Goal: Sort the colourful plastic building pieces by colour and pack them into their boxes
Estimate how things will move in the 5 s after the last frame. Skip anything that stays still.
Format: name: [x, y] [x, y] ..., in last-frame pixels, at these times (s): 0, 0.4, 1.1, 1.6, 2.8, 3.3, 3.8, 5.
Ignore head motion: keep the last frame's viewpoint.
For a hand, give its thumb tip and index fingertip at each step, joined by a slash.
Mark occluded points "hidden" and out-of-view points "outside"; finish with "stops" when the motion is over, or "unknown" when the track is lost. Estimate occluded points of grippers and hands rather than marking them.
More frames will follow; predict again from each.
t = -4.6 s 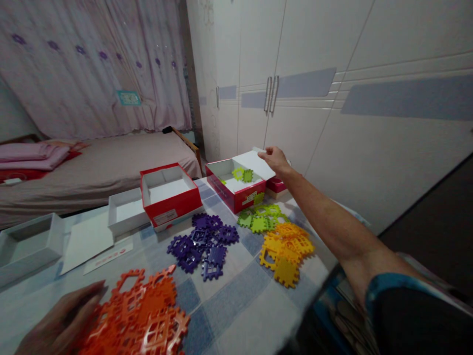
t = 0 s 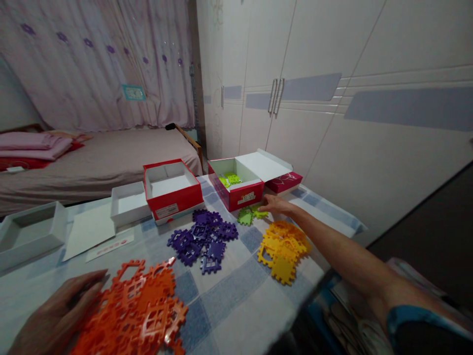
bunch of green building pieces: [251, 214] [253, 211] [249, 210] [248, 207] [230, 178] [230, 178] [230, 178] hidden
right hand: [261, 211]/[262, 207] [260, 212]/[267, 210] [247, 204]/[249, 210] [248, 206]/[249, 200] [252, 161]/[260, 155] unknown

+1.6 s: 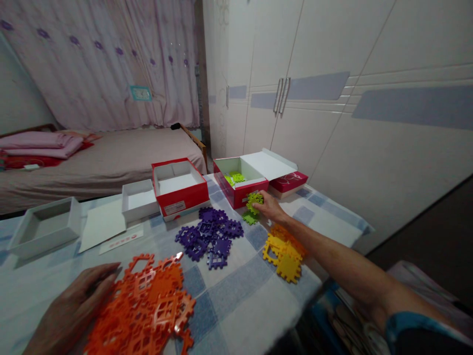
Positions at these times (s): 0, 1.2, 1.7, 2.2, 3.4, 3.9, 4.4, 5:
bunch of green building pieces: [253, 206] [236, 176] [236, 176] [236, 176] hidden hidden hidden hidden
right hand: [254, 205]/[254, 199] [258, 160]/[265, 155] unknown

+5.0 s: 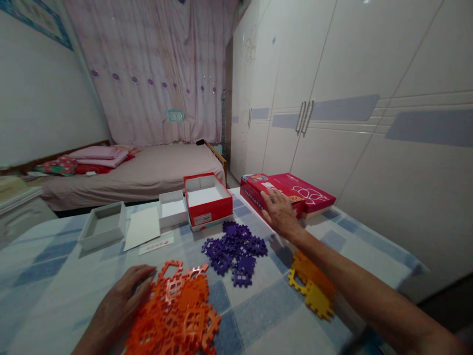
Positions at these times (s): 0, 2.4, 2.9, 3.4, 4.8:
red box base with white interior: [208, 199] [363, 238] [355, 232] [371, 244] [371, 244]
bunch of yellow building pieces: [319, 266] [319, 266] [319, 266] [319, 266] [314, 252]
right hand: [264, 210]/[261, 194] [409, 256]/[394, 252] [389, 237]/[390, 246] [321, 294]/[319, 249] [320, 256]/[319, 253]

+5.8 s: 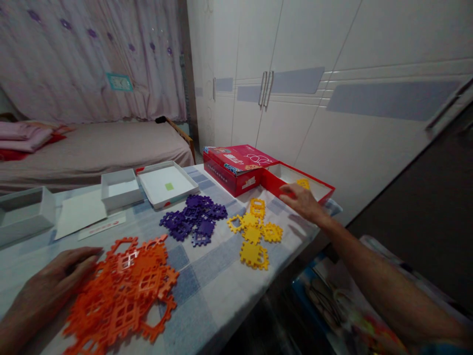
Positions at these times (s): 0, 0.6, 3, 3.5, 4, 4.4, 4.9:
bunch of yellow building pieces: [254, 254] [275, 229] [254, 234] [302, 179] [296, 183] stops
right hand: [283, 196]/[279, 191] [271, 227]/[274, 225] [252, 225]/[252, 223] [299, 167]/[301, 164] [259, 214]/[250, 201] [257, 208]/[254, 199] [248, 242]/[246, 209]

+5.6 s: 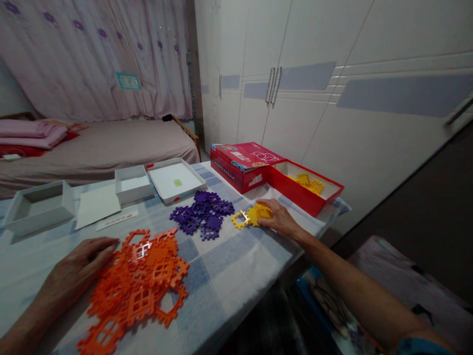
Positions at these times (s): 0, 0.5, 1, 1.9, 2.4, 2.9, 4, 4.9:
bunch of yellow building pieces: [259, 214] [272, 197] [299, 180] [307, 183] stops
pair of yellow open-frame building pieces: [241, 220] [241, 220] [241, 220] [242, 219] [242, 222] [242, 223] [303, 160] hidden
right hand: [259, 220]/[256, 202] [272, 201]/[276, 187] [301, 175]/[305, 170] [247, 216]/[245, 208] [241, 227]/[238, 218] [240, 232]/[235, 217] [294, 165]/[303, 152] [179, 197]/[179, 198]

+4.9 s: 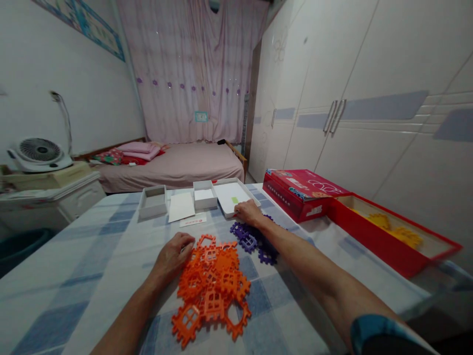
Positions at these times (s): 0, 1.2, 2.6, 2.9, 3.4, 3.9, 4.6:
white box lid with red and teal pattern: [234, 197] hidden [383, 225] stops
small white box tray: [205, 194] [205, 194] [205, 194] [205, 194] [205, 194] [204, 200] [369, 242]

